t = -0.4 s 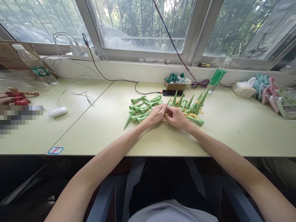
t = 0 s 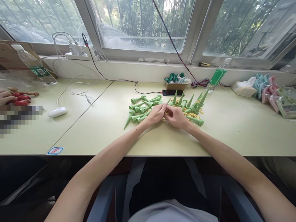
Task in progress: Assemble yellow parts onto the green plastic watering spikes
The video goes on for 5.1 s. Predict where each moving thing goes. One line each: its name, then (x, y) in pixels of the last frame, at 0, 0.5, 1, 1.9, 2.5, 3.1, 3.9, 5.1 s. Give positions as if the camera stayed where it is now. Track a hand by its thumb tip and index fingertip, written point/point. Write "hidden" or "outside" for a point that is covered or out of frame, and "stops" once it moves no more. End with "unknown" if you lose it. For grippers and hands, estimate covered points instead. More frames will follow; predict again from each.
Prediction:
left hand: (168, 103)/(166, 112) (168, 102)/(165, 111) (168, 102)/(166, 107) (168, 105)/(166, 107) (169, 105)/(166, 107) (167, 107)/(164, 109) (163, 97)/(162, 103) (172, 106)/(167, 103)
right hand: (163, 115)/(167, 116) (164, 112)/(167, 115) (167, 105)/(168, 109) (167, 107)/(169, 111) (167, 108)/(167, 111) (167, 110)/(168, 113) (169, 102)/(170, 107) (170, 101)/(174, 108)

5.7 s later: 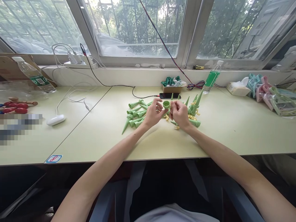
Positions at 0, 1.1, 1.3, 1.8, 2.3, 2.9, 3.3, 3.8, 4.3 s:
green plastic watering spike: (166, 106) (164, 105) (163, 104) (160, 105) (158, 107) (153, 105) (153, 104) (158, 109) (159, 110)
left hand: (170, 110)/(163, 103) (170, 110)/(163, 114) (167, 106)/(163, 112) (166, 106)/(161, 113) (169, 108)/(165, 112) (164, 102)/(157, 109) (164, 103)/(158, 110) (168, 107)/(162, 114) (167, 107)/(161, 115)
right hand: (170, 100)/(172, 108) (166, 105)/(170, 112) (165, 106)/(168, 112) (162, 112)/(166, 115) (162, 112)/(165, 115) (165, 123)/(170, 124) (171, 126)/(172, 125) (174, 127)/(172, 127) (171, 123)/(169, 126)

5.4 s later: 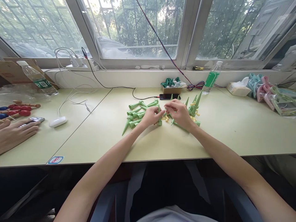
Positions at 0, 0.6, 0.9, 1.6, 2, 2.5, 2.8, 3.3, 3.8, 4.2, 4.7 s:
green plastic watering spike: (160, 118) (158, 118) (158, 118) (158, 118) (158, 118) (158, 118) (158, 118) (159, 113) (155, 108) stops
left hand: (166, 111)/(160, 117) (168, 113)/(163, 113) (167, 111)/(165, 110) (168, 108)/(164, 111) (166, 106)/(162, 110) (165, 106)/(161, 109) (165, 107)/(161, 111) (166, 116)/(163, 118) (165, 110)/(162, 112) stops

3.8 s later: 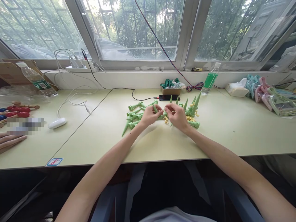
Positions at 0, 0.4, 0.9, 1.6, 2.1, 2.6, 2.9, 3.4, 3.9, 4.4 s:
left hand: (165, 111)/(162, 113) (164, 108)/(162, 111) (166, 110)/(163, 112) (163, 107)/(160, 110) (162, 107)/(160, 111) (161, 108)/(160, 111) (161, 107)/(159, 111) (161, 107)/(155, 113) (162, 107)/(159, 112) (162, 107)/(159, 112)
right hand: (166, 108)/(165, 110) (166, 108)/(165, 110) (165, 109)/(164, 111) (163, 111)/(163, 112) (163, 108)/(165, 113) (161, 111)/(166, 117) (160, 112)/(162, 112) (161, 111)/(165, 119) (160, 112)/(165, 121) (160, 113)/(165, 119)

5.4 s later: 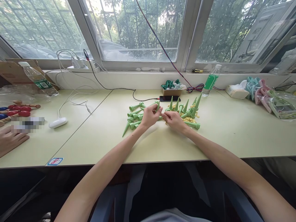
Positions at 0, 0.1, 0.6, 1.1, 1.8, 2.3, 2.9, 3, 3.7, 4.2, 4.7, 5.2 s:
green plastic watering spike: (158, 107) (157, 107) (157, 108) (158, 108) (162, 114) (161, 117) (175, 95) (177, 93) (177, 101) stops
left hand: (163, 108)/(159, 113) (163, 107)/(157, 114) (163, 104)/(159, 113) (164, 106)/(155, 114) (164, 108)/(161, 117) (162, 106)/(162, 120) (166, 111)/(165, 115) (167, 112)/(166, 116) (167, 114)/(166, 119) (163, 113)/(164, 115) (158, 109)/(160, 110) (156, 112)/(158, 113)
right hand: (161, 114)/(166, 121) (160, 113)/(165, 120) (160, 117)/(164, 119) (161, 116)/(169, 120) (163, 109)/(164, 111) (163, 112)/(163, 114) (182, 82)/(182, 89) (182, 79)/(183, 86) (177, 89)/(181, 95) (178, 90)/(177, 91) (168, 111)/(166, 112) (170, 112)/(166, 112)

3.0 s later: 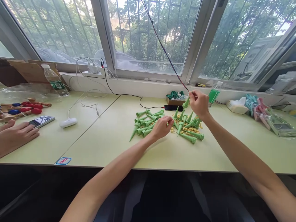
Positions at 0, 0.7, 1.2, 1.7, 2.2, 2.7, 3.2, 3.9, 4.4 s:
green plastic watering spike: (186, 104) (184, 111) stops
green plastic watering spike: hidden hidden hidden hidden (161, 112) (161, 112) (162, 112) (168, 116) (165, 117)
left hand: (173, 121)/(172, 124) (173, 122)/(171, 127) (169, 120)/(169, 122) (165, 117)/(166, 118) (162, 120)/(164, 121) (162, 122)/(164, 120) (164, 120)/(164, 119) (170, 114)/(165, 113) (167, 110)/(164, 111)
right hand: (189, 91)/(190, 97) (183, 99)/(186, 105) (185, 100)/(184, 101) (174, 120)/(171, 120) (175, 121)/(171, 120) (174, 125)/(172, 118) (175, 123)/(173, 118) (170, 122)/(169, 115) (179, 116)/(176, 115)

